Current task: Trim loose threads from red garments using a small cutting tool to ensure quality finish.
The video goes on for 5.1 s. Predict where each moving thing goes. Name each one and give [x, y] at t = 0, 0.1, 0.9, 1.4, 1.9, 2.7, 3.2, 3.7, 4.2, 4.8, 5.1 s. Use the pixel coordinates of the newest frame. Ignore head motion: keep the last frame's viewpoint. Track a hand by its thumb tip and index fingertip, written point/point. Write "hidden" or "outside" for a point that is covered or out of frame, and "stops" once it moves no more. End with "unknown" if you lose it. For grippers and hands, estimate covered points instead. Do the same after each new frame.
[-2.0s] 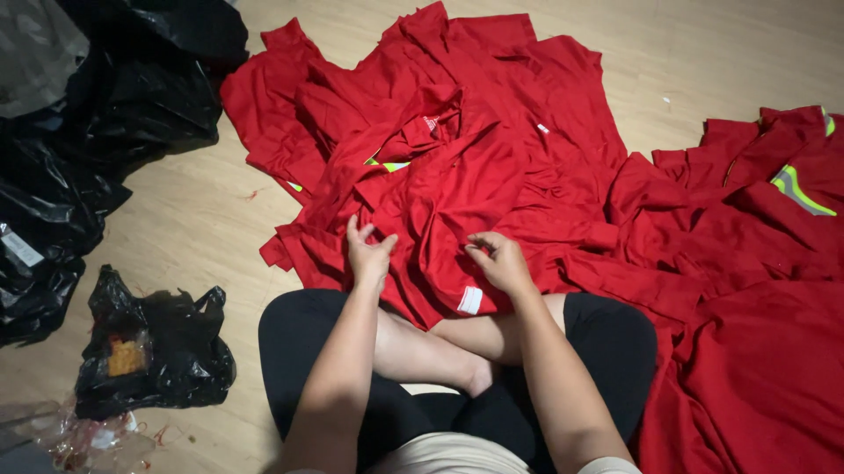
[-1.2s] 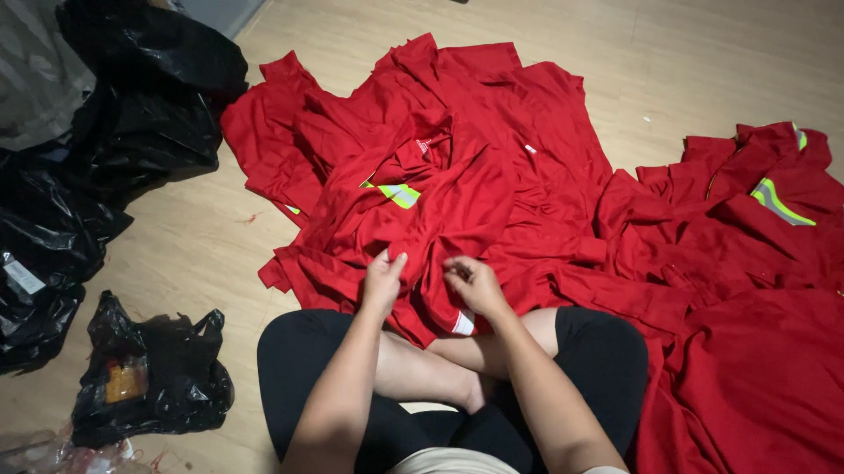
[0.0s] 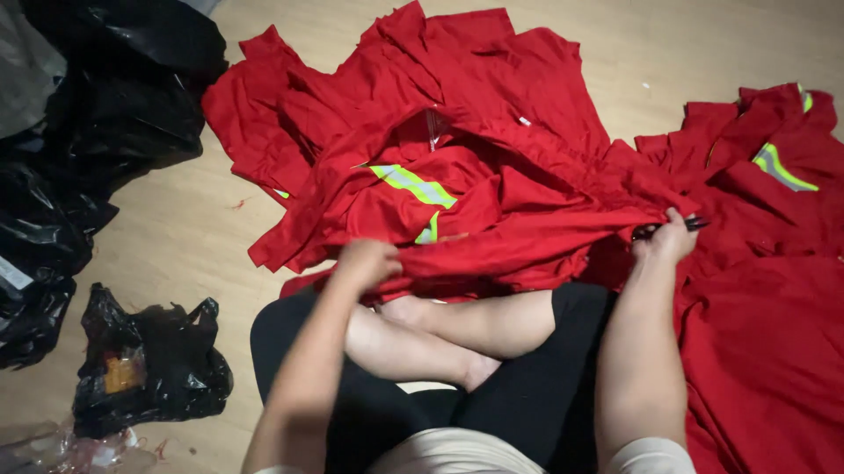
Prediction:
red garment with reflective stripe: [455, 217] [454, 219] [454, 226] [451, 225] [432, 221] [427, 225] [435, 227] [422, 232] [429, 240] [445, 231] [453, 233]
small black thread snips: [675, 226] [674, 225] [655, 222] [588, 204] [558, 214] [513, 249] [531, 206] [530, 189] [546, 186] [652, 151] [664, 217]
left hand: [403, 270]/[397, 262] [389, 247]/[383, 245] [349, 213]/[349, 211] [431, 240]/[424, 236] [447, 245]/[445, 246] [314, 220]/[294, 214] [428, 269]/[414, 248] [325, 226]/[293, 207] [322, 232]/[316, 216] [265, 223]/[272, 208] [323, 279]/[333, 280]
right hand: [669, 206]/[689, 211] [661, 213]/[676, 222] [640, 217]/[648, 212] [581, 211]/[583, 187] [553, 216]/[547, 195] [504, 251]/[506, 252] [526, 210]/[523, 198] [515, 200]/[533, 179] [534, 184]/[544, 175] [632, 155]/[649, 140] [642, 229]/[645, 214]

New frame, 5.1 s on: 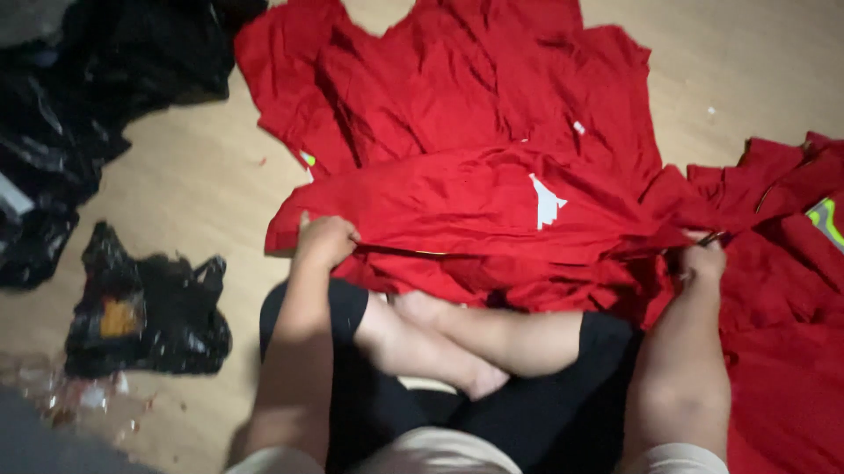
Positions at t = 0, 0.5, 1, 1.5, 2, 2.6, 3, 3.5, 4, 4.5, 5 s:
red garment with reflective stripe: [488, 217] [471, 208] [479, 210] [470, 234] [464, 237] [465, 234] [466, 230] [478, 226] [509, 217] [514, 225] [505, 227]
small black thread snips: [707, 240] [547, 241] [545, 239] [557, 288] [540, 291] [577, 283] [587, 276] [605, 256] [679, 243] [699, 263] [700, 266]
left hand: [350, 240]/[359, 243] [440, 241]/[439, 231] [462, 249]/[458, 246] [478, 278]/[475, 275] [493, 192]/[492, 192] [319, 170]/[333, 178] [376, 180]/[372, 180] [453, 282]/[453, 275] [406, 222]/[416, 229] [383, 215]/[394, 207] [357, 191]/[351, 181]
right hand: [680, 248]/[687, 234] [542, 244]/[542, 226] [556, 239]/[549, 234] [545, 298]/[551, 292] [529, 304]/[537, 297] [564, 293]/[567, 285] [576, 287]/[580, 277] [599, 259]/[594, 252] [660, 239]/[660, 233] [680, 255]/[695, 246] [690, 258]/[696, 252]

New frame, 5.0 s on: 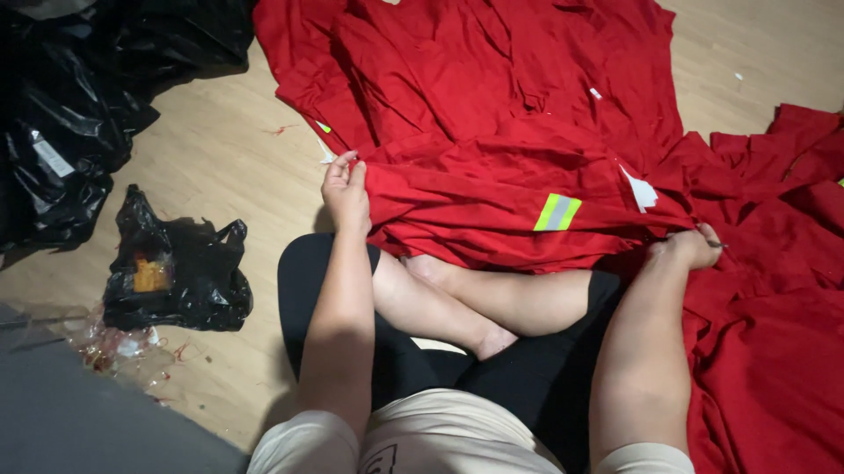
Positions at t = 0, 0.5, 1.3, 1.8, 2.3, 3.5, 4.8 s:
small black thread snips: [711, 241] [717, 249] [536, 257] stops
left hand: [360, 163]/[354, 153] [344, 172]/[351, 165] [339, 167]/[336, 161] [459, 233]/[454, 227] [479, 259]/[477, 251] [383, 166]/[387, 159] [389, 167]/[384, 175]
right hand: [701, 233]/[707, 227] [714, 243]/[708, 238] [525, 277]/[523, 269] [527, 272]/[529, 266] stops

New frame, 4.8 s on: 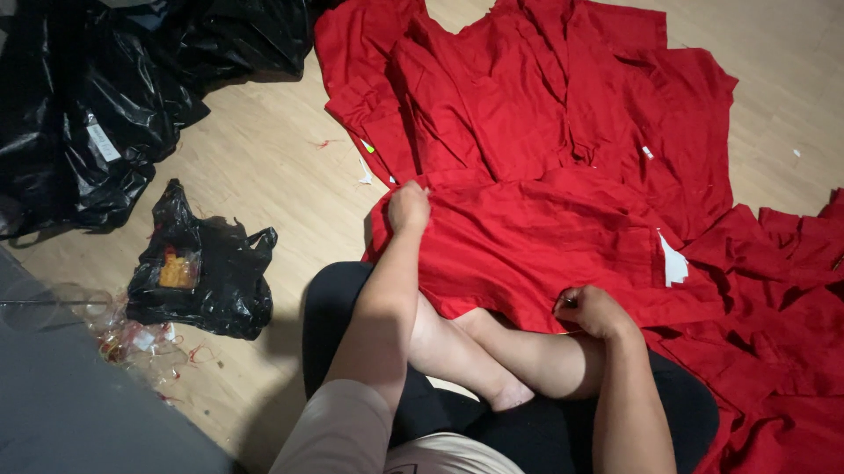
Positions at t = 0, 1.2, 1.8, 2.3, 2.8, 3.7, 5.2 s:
red garment with reflective stripe: [534, 248] [534, 248] [554, 251] [472, 202] [472, 202] [550, 274] [569, 282]
small black thread snips: [568, 303] [566, 302] [555, 301] hidden hidden [638, 313] [644, 331]
left hand: [426, 189]/[420, 195] [393, 172]/[393, 170] [273, 242]/[269, 241] [153, 329]/[150, 329] [182, 338]/[187, 337] [491, 269]/[490, 230] [553, 276]/[551, 269]

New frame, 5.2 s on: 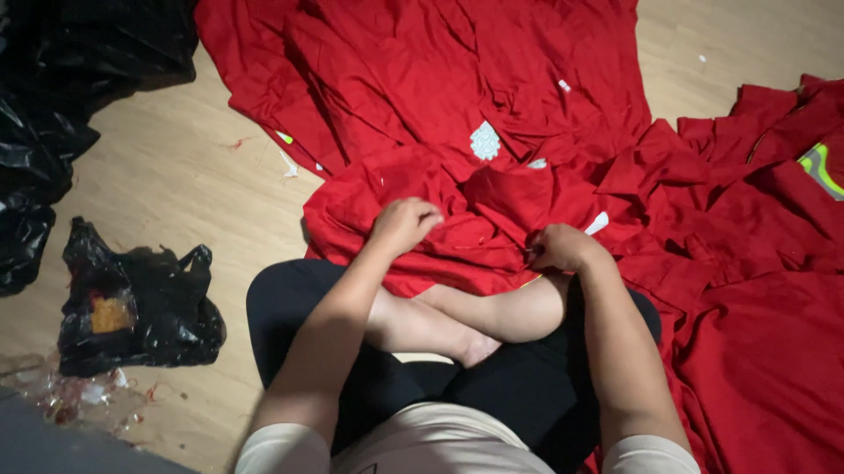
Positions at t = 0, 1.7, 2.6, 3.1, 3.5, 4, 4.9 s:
red garment with reflective stripe: [468, 221] [464, 166] [452, 187] [461, 196] [466, 196] [465, 201] [461, 194]
small black thread snips: [534, 249] [718, 104] [627, 213] [641, 217] [642, 220] [651, 201] [535, 239]
left hand: [439, 217]/[438, 212] [260, 95]/[258, 109] [271, 173]/[263, 177] [244, 172]/[257, 175] [243, 175]/[246, 180] [276, 159]/[276, 160] [425, 148]/[425, 145]
right hand: [531, 268]/[531, 259] [692, 99]/[707, 99] [601, 224]/[617, 228] [612, 225]/[630, 226] [612, 226]/[626, 229] [625, 206]/[645, 204] [527, 250]/[525, 241]

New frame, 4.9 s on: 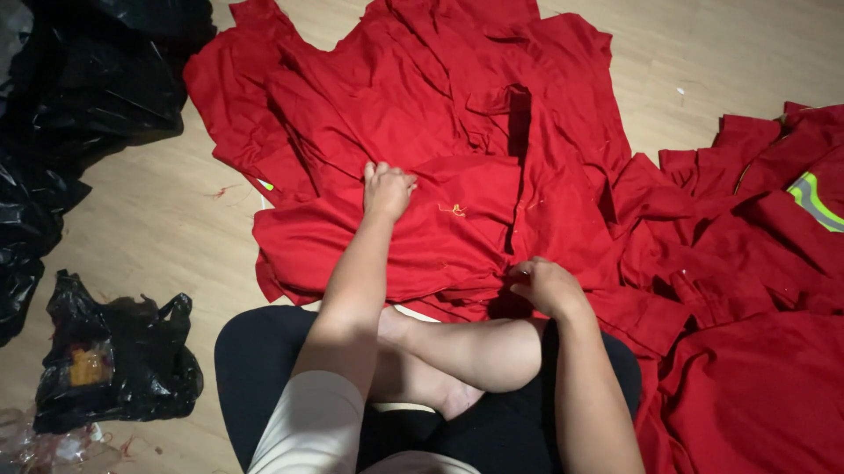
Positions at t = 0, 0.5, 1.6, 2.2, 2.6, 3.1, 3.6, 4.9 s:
small black thread snips: [522, 275] [523, 275] [526, 277] [532, 274] [564, 243] [517, 238] [491, 275] [515, 239]
left hand: [413, 185]/[414, 183] [412, 186]/[409, 180] [451, 209]/[453, 207] [445, 261]/[442, 255] [434, 233]/[433, 225] [482, 220]/[483, 213] [486, 227]/[482, 220] [476, 244]/[476, 241]
right hand: [514, 287]/[512, 277] [515, 285]/[512, 275] [518, 287]/[514, 277] [522, 285]/[519, 273] [554, 249]/[559, 238] [509, 243]/[523, 236] [491, 285]/[490, 281] [502, 236]/[503, 239]

